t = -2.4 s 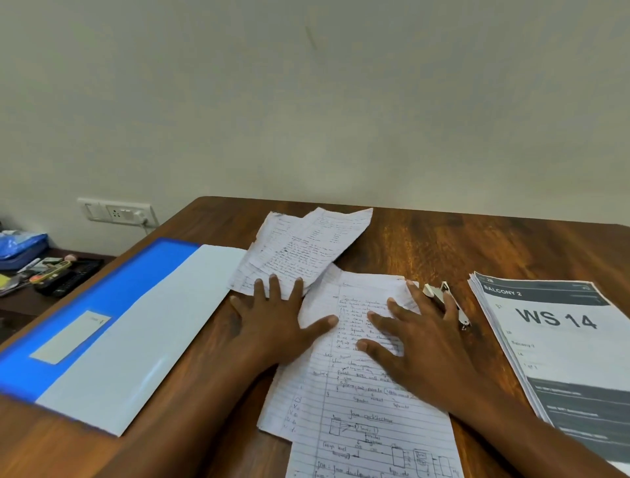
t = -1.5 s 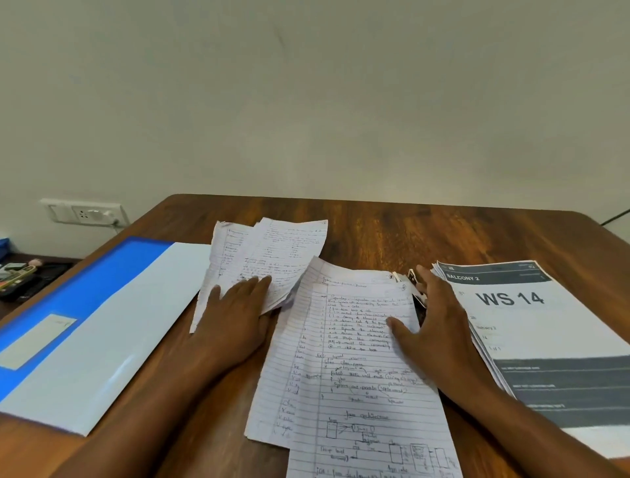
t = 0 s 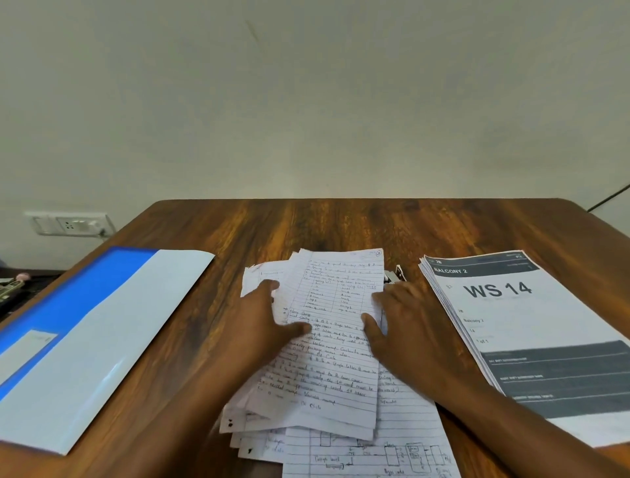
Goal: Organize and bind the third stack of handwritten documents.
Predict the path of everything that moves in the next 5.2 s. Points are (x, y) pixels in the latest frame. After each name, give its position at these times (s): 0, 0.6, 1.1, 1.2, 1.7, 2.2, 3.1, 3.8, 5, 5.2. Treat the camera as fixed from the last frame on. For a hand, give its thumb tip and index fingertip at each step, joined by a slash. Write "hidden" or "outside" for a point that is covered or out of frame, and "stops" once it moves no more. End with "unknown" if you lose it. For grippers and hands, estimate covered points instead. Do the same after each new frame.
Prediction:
handwritten sheet headed Programming Language (page 1): hidden (328, 362) (303, 349) (303, 349) (313, 353) (328, 351) (417, 313) (417, 327) (383, 366) (383, 362)
handwritten sheet headed Java (page 2): (264, 276) (233, 271) (185, 261) (187, 258) (194, 255) (216, 265) (235, 267) (235, 267) (240, 334) (240, 328)
handwritten sheet with small table and paragraphs (page 3): (325, 340) (269, 334) (228, 322) (227, 322) (234, 321) (254, 332) (268, 329) (300, 338) (291, 364) (291, 364)
left hand: (312, 323)/(281, 278) (242, 300)/(224, 286) (193, 297)/(182, 292) (190, 295)/(183, 292) (182, 293)/(192, 292) (218, 299)/(200, 273) (266, 299)/(224, 282) (272, 286)/(263, 283) (253, 296)/(217, 273) (250, 295)/(233, 273)
right hand: (366, 314)/(376, 306) (406, 295)/(391, 279) (355, 294)/(353, 281) (329, 320)/(329, 289) (335, 319)/(351, 320) (343, 308)/(355, 269) (435, 262)/(435, 262) (429, 280)/(426, 279) (400, 311)/(394, 296) (400, 311)/(394, 295)

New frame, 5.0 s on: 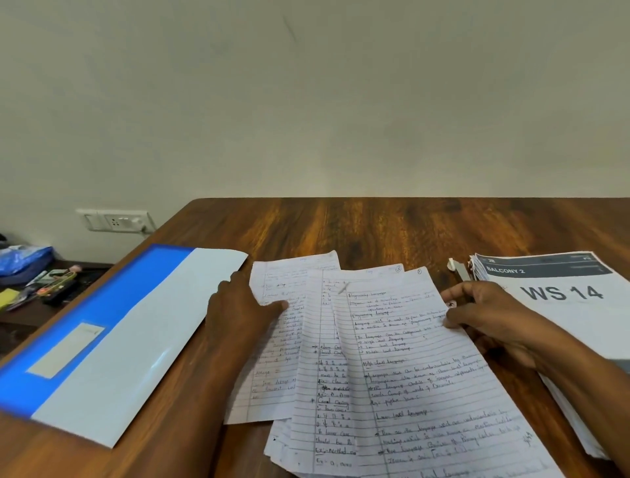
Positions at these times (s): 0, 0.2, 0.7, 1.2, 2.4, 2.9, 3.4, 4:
handwritten sheet headed Programming Language (page 1): (425, 379) (425, 375) (424, 373) (432, 369) (441, 330) (378, 337) (356, 330) (303, 325)
handwritten sheet headed Java (page 2): (279, 340) (279, 334) (268, 270) (236, 235) (340, 324) hidden hidden hidden
left hand: (288, 299)/(251, 274) (285, 298)/(268, 274) (233, 250)/(234, 254) (202, 246)/(198, 240) (312, 276)/(314, 264) (327, 279)/(342, 279) (325, 287)/(327, 274) (293, 280)/(281, 268)
right hand: (444, 321)/(437, 305) (444, 321)/(438, 304) (431, 326)/(435, 304) (435, 319)/(436, 301) (461, 271)/(454, 271) (417, 289)/(422, 291) (414, 300)/(418, 293) (442, 320)/(460, 291)

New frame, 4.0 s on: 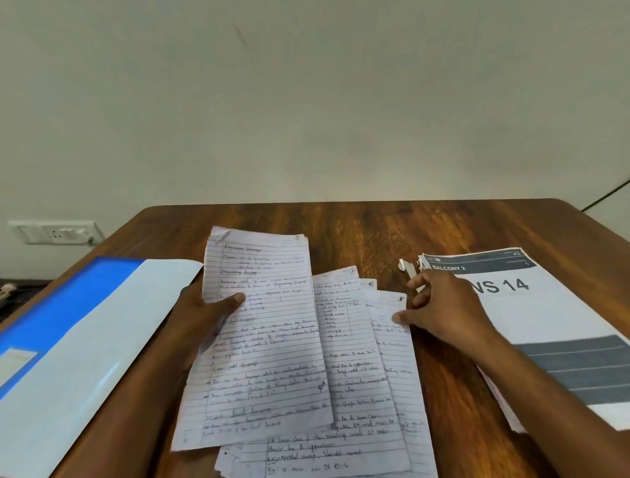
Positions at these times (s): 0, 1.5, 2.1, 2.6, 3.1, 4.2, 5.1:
handwritten sheet headed Programming Language (page 1): (259, 333) (270, 348) (276, 337) (274, 326) (305, 331) (264, 314) (261, 314)
handwritten sheet with small table and paragraphs (page 3): (352, 370) (362, 365) (374, 329) (388, 303) (379, 340) hidden hidden
handwritten sheet with block diagram (page 4): (402, 384) (402, 384) (402, 384) (402, 384) (402, 384) (377, 385) (322, 412)
left hand: (247, 289)/(236, 277) (261, 306)/(250, 287) (272, 294)/(256, 275) (259, 292)/(250, 262) (280, 303)/(279, 275) (231, 270)/(205, 258) (233, 273)/(208, 262)
right hand: (391, 320)/(407, 291) (355, 315)/(374, 287) (379, 276)/(378, 276) (417, 256)/(416, 251) (371, 281)/(368, 279) (406, 288)/(414, 288) (382, 310)/(391, 307)

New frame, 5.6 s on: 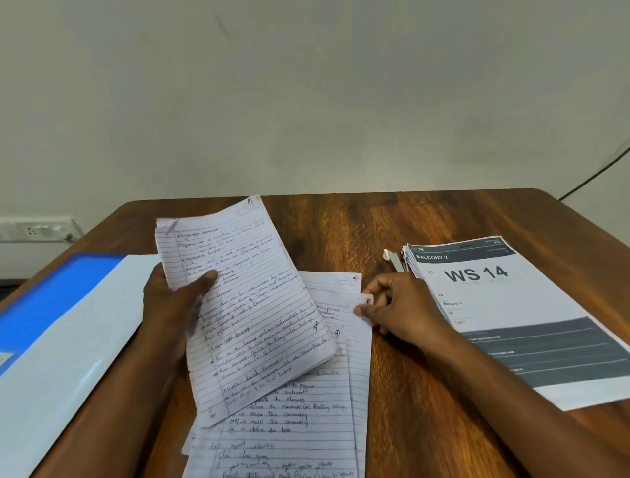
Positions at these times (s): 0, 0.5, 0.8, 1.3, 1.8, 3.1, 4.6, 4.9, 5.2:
handwritten sheet headed Programming Language (page 1): (244, 307) (243, 308) (247, 311) (273, 309) (279, 329) (311, 320) (214, 235) (200, 236) (190, 235)
handwritten sheet with block diagram (page 4): (285, 419) (284, 429) (358, 383) (415, 345) (404, 334) hidden hidden hidden hidden
handwritten sheet with two-column list (page 5): hidden hidden (248, 438) (248, 438) (248, 438) (248, 438) (248, 438) (298, 382) (363, 378)
left hand: (215, 270)/(192, 256) (215, 269)/(192, 256) (218, 269)/(195, 255) (245, 284)/(236, 258) (265, 289)/(249, 266) (280, 286)/(254, 255) (213, 258)/(204, 252) (205, 258)/(193, 251) (200, 262)/(186, 252)
right hand: (357, 311)/(365, 302) (334, 343)/(341, 329) (356, 298)/(368, 291) (403, 251)/(405, 263) (399, 246)/(394, 258) (337, 286)/(334, 270) (349, 307)/(362, 290) (342, 323)/(351, 288) (389, 318)/(391, 285)

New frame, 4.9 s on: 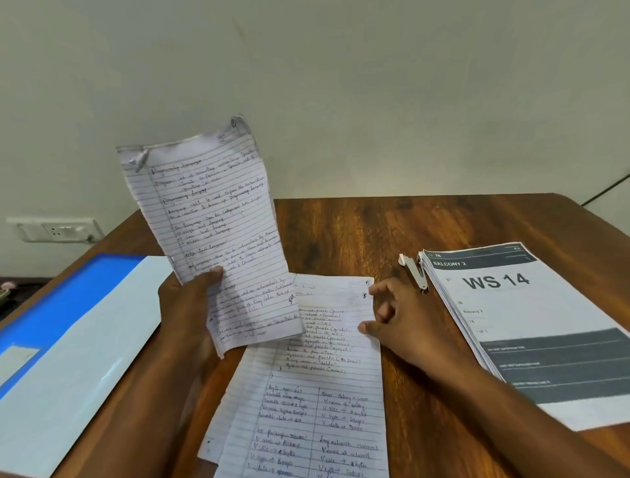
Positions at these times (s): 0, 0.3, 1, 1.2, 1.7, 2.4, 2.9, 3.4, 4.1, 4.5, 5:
handwritten sheet headed Programming Language (page 1): (219, 239) (208, 237) (254, 255) (277, 264) (294, 266) (351, 293) (350, 295) (343, 272) (285, 257) (255, 269) (270, 273)
handwritten sheet with two-column list (page 5): (313, 386) (379, 385) (378, 391) (382, 380) (405, 328) (438, 312) (434, 309) hidden hidden hidden hidden
handwritten sheet with multi-column table (page 6): (231, 399) (231, 399) (231, 399) (231, 399) (231, 399) (231, 399) (231, 399) (231, 399) (231, 399) (295, 380) (331, 380)
left hand: (223, 260)/(212, 253) (218, 265)/(205, 254) (244, 280)/(242, 267) (260, 284)/(258, 267) (280, 286)/(275, 261) (312, 309)/(318, 299) (315, 307)/(318, 298) (326, 302)/(286, 257) (262, 271)/(257, 258) (242, 267)/(234, 257) (252, 279)/(249, 265)
right hand: (358, 328)/(367, 293) (406, 324)/(408, 291) (397, 331)/(408, 299) (408, 312)/(412, 305) (442, 225)/(423, 229) (465, 206)/(442, 208) (452, 217)/(411, 223) (386, 270)/(388, 252) (380, 261)/(358, 273) (347, 332)/(362, 282) (366, 298)/(362, 296)

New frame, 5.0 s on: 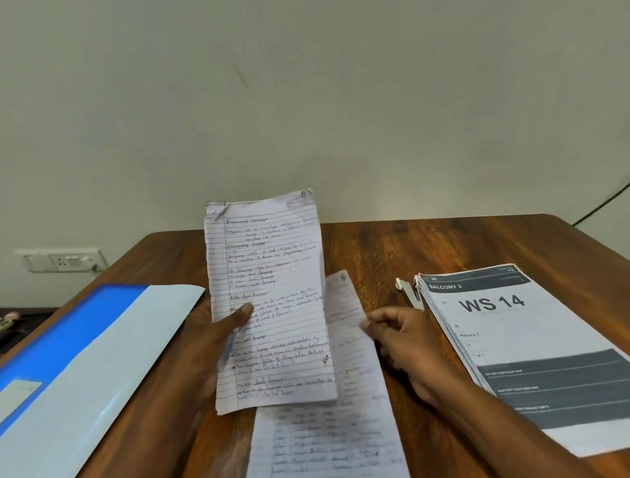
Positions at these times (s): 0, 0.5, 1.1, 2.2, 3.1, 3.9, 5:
handwritten sheet headed Programming Language (page 1): (270, 301) (307, 325) (331, 323) (338, 292) (379, 367) (378, 378) (397, 388)
handwritten sheet with multi-column table (page 6): (330, 409) (389, 353) hidden hidden hidden hidden hidden
left hand: (252, 308)/(249, 294) (284, 330)/(286, 313) (307, 331)/(277, 293) (313, 338)/(311, 317) (291, 318)/(270, 294) (275, 308)/(268, 295) (291, 319)/(289, 303)
right hand: (364, 323)/(359, 322) (391, 285)/(387, 285) (363, 306)/(361, 287) (372, 294)/(375, 276) (373, 322)/(369, 305) (372, 332)/(362, 315) (374, 315)/(377, 293)

